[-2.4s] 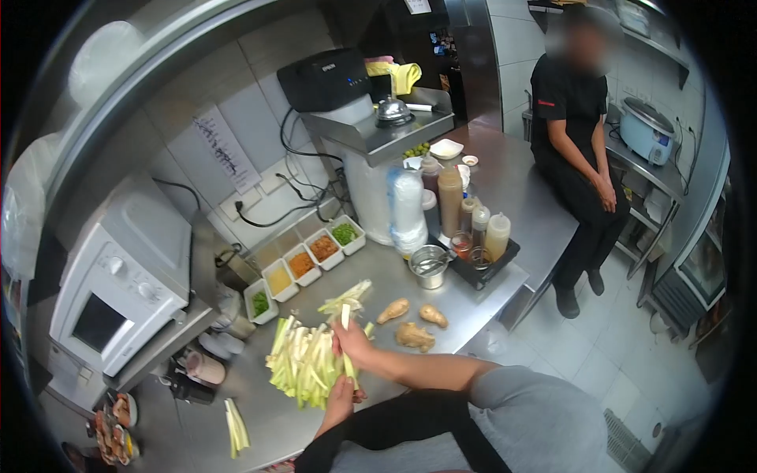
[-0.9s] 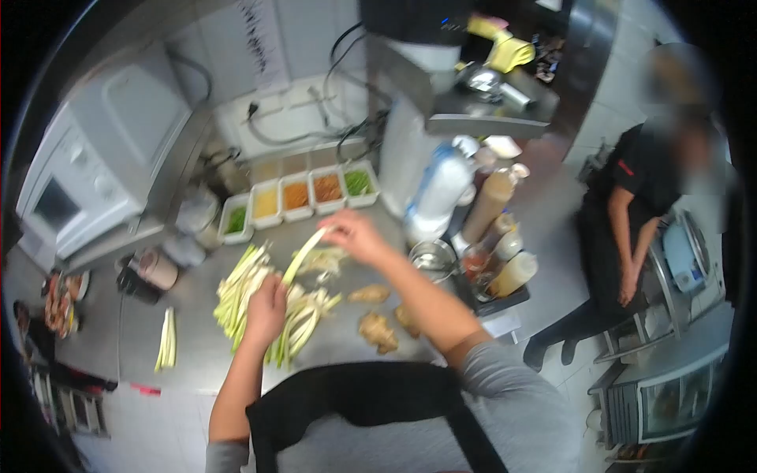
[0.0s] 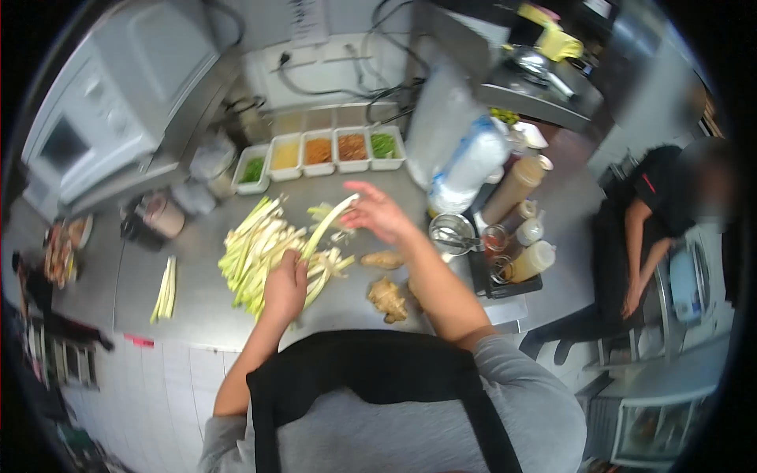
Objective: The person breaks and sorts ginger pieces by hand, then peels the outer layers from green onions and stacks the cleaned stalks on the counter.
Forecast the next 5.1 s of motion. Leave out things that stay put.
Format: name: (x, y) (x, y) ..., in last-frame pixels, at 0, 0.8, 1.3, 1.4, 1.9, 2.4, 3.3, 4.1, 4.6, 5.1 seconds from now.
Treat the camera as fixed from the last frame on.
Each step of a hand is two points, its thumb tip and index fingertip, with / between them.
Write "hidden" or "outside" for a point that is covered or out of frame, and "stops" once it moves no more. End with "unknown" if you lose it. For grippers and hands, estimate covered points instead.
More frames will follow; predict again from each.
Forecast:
curved green onion stalk: (321, 229) (327, 246) (200, 281) (182, 286) (158, 287) hidden hidden hidden hidden hidden
slender green onion stalk: hidden hidden hidden hidden hidden (252, 216) (249, 209) (387, 207) (389, 204) (333, 204)
left hand: (303, 264)/(300, 260) (303, 273)/(310, 286) (224, 314)/(236, 324) (177, 319)/(185, 325) (149, 300)/(148, 299) (242, 233)/(240, 227) (227, 236)/(228, 226) (357, 217)/(361, 205) (342, 209)/(346, 205) (314, 201)/(314, 192)
right hand: (354, 203)/(345, 192) (343, 211)/(334, 211) (348, 209)/(345, 210) (348, 207)/(349, 205) (352, 228)/(346, 227) (327, 248)/(326, 245) (285, 236)/(285, 225) (394, 199)/(388, 203) (405, 192)/(395, 197) (357, 209)/(344, 211)

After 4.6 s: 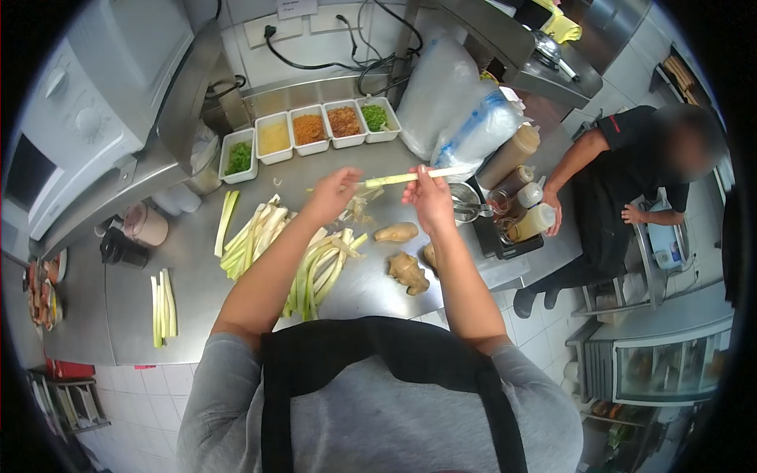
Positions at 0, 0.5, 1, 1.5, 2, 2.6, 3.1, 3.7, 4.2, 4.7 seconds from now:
slender green onion stalk: (405, 179) (354, 183) (360, 175) (423, 168) (394, 166) (374, 191) (368, 201) (372, 198) (343, 196) (330, 189)
left hand: (354, 188)/(356, 183) (333, 184)/(331, 173) (346, 173)/(340, 170) (334, 190)/(333, 183) (382, 196)/(381, 185) (379, 206)/(374, 198) (370, 208)/(367, 205) (366, 203)/(356, 196) (331, 181)/(329, 184) (311, 187)/(307, 190)
right hand: (423, 166)/(412, 171) (374, 186)/(361, 190) (358, 182)/(357, 181) (458, 153)/(448, 155) (410, 155)/(400, 153) (385, 182)/(379, 186) (372, 179)/(369, 185) (372, 186)/(368, 190) (354, 200)/(356, 192) (342, 177)/(345, 180)

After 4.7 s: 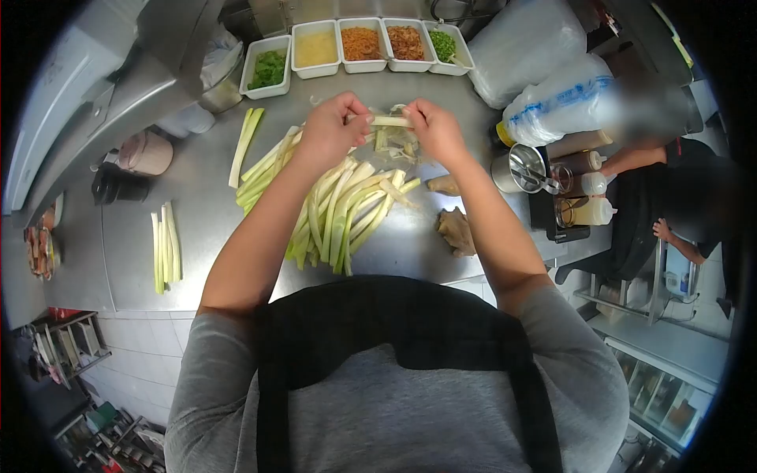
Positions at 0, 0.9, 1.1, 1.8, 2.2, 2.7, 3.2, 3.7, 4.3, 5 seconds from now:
slender green onion stalk: (386, 121) (352, 145) (347, 159) (352, 170) (254, 166) (172, 233) (189, 242) stops
thick green onion stalk: (244, 145) (244, 145) (244, 145) (244, 145) (244, 145) (244, 145) (240, 127) (324, 184) (348, 204) (348, 187)
left hand: (369, 117)/(363, 119) (325, 160)/(319, 156) (331, 172)/(325, 165) (299, 205)/(294, 199) (218, 215)/(211, 209) (162, 245)/(153, 241) (242, 154)/(232, 146) (321, 184)/(321, 170) (347, 208)/(340, 189) (314, 161)/(317, 156)
right hand: (407, 110)/(409, 114) (381, 153)/(383, 119) (363, 181)/(365, 161) (436, 149)/(442, 149) (462, 97)/(448, 100) (406, 124)/(409, 120) (365, 153)/(371, 155) (329, 176)/(327, 175) (348, 186)/(350, 177) (402, 150)/(405, 155)

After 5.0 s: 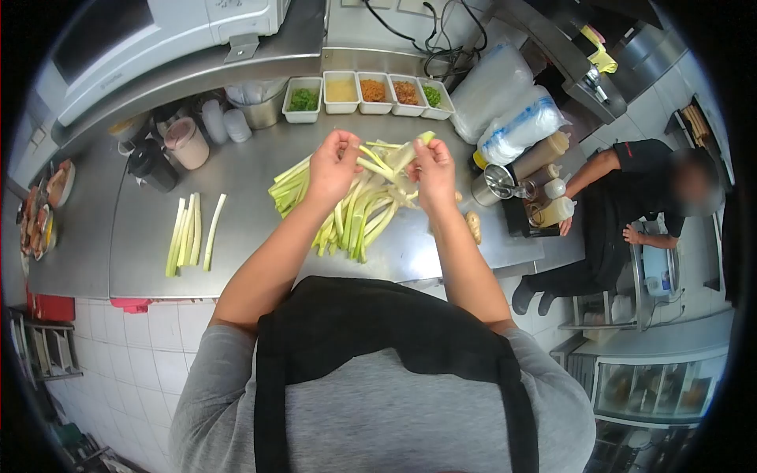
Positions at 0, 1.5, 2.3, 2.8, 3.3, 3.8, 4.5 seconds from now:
thick green onion stalk: (378, 168) (359, 166) (364, 154) (375, 153) (377, 158) (373, 158) (177, 214)
broad green onion peel: (414, 149) (419, 131) (419, 131) (419, 131) (419, 131) (419, 131) (416, 141)
left hand: (359, 144)/(361, 143) (365, 170)/(357, 162) (361, 163)/(355, 155) (367, 162)/(365, 157) (370, 165)/(368, 160) (371, 163)/(369, 166) (182, 218)/(173, 217)
right hand: (417, 141)/(417, 147) (383, 161)/(379, 156) (415, 145)/(413, 138) (406, 147)/(395, 140) (406, 149)/(398, 144) (405, 149)/(395, 142) (425, 153)/(424, 134)

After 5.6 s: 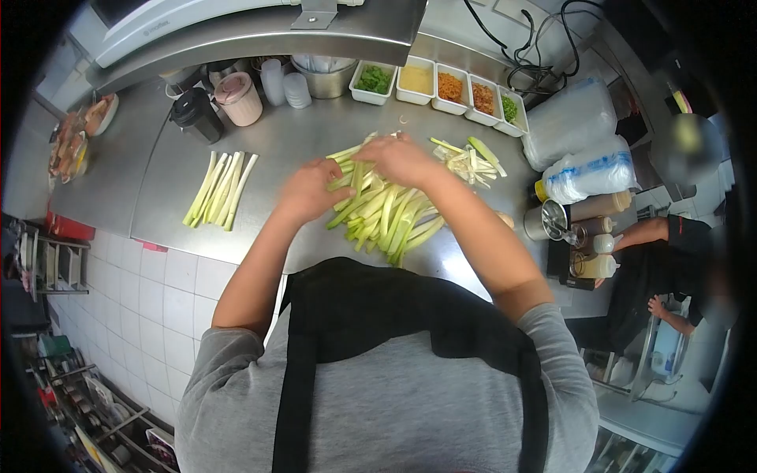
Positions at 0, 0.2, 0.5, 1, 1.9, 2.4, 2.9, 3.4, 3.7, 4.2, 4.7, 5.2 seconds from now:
long green onion stalk: (352, 180) (351, 183) (357, 161) (417, 171) (415, 168) (424, 181) (432, 170) (436, 166) (341, 116) (196, 181) (197, 187) (197, 187)
pale green onion stalk: hidden hidden hidden hidden hidden hidden hidden hidden hidden hidden (361, 173) (382, 163)
left hand: (348, 191)/(337, 174) (350, 201)/(342, 187) (351, 175)/(347, 162) (394, 169)/(395, 159) (364, 171)/(365, 165) (384, 175)/(378, 169) (384, 170)/(378, 168) (422, 166)/(417, 163) (284, 136)/(276, 139) (177, 201)/(174, 203) (341, 192)/(341, 181) (347, 169)/(338, 151)
right hand: (374, 165)/(363, 158) (376, 170)/(363, 162) (373, 160)/(364, 147) (428, 171)/(428, 167) (478, 150)/(482, 130) (454, 178)/(457, 175) (482, 162)/(485, 162) (439, 177)/(438, 166) (483, 186)/(482, 185) (486, 188)/(486, 183) (399, 166)/(388, 155) (414, 179)/(417, 163)

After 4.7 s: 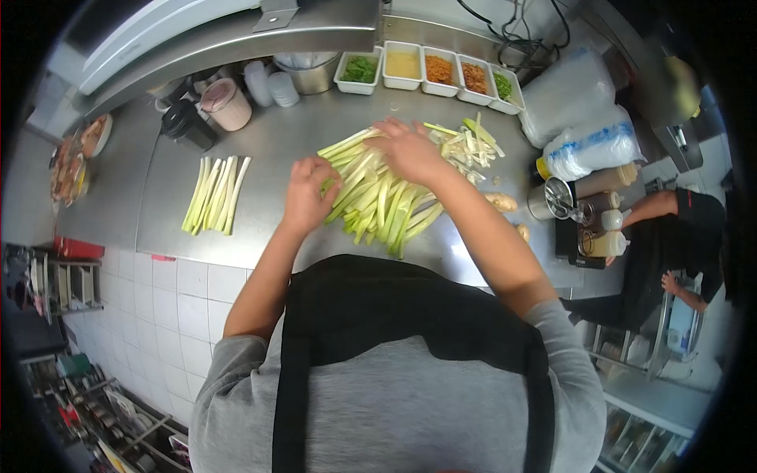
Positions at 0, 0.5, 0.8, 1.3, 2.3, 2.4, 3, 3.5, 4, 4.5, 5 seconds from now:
pale green onion stalk: (351, 166) (370, 153) (383, 167) (417, 199) (364, 133) (317, 135) (235, 176) hidden hidden hidden hidden
green onion stalk with loose skin: hidden hidden hidden hidden hidden hidden hidden hidden (382, 144) (422, 175) (470, 146)
long green onion peel: hidden hidden hidden (439, 134) (524, 86) (486, 92) (476, 154) (506, 166) (506, 166) (506, 166) hidden
left hand: (333, 187)/(331, 175) (334, 163)/(325, 146) (363, 160)/(360, 156) (401, 196)/(399, 194) (338, 150)/(331, 146) (296, 154)/(290, 151) (243, 176)/(240, 171) (333, 148)/(331, 147) (348, 153)/(346, 146) (417, 186)/(420, 180) (467, 135)/(462, 128)
right hand: (390, 155)/(377, 144) (405, 167)/(406, 150) (416, 175)/(418, 167) (463, 149)/(461, 152) (511, 103)/(515, 96) (488, 120)/(494, 104) (464, 168)/(469, 146) (482, 194)/(487, 178) (447, 199)/(450, 178) (432, 190)/(430, 182) (493, 155)/(489, 154)

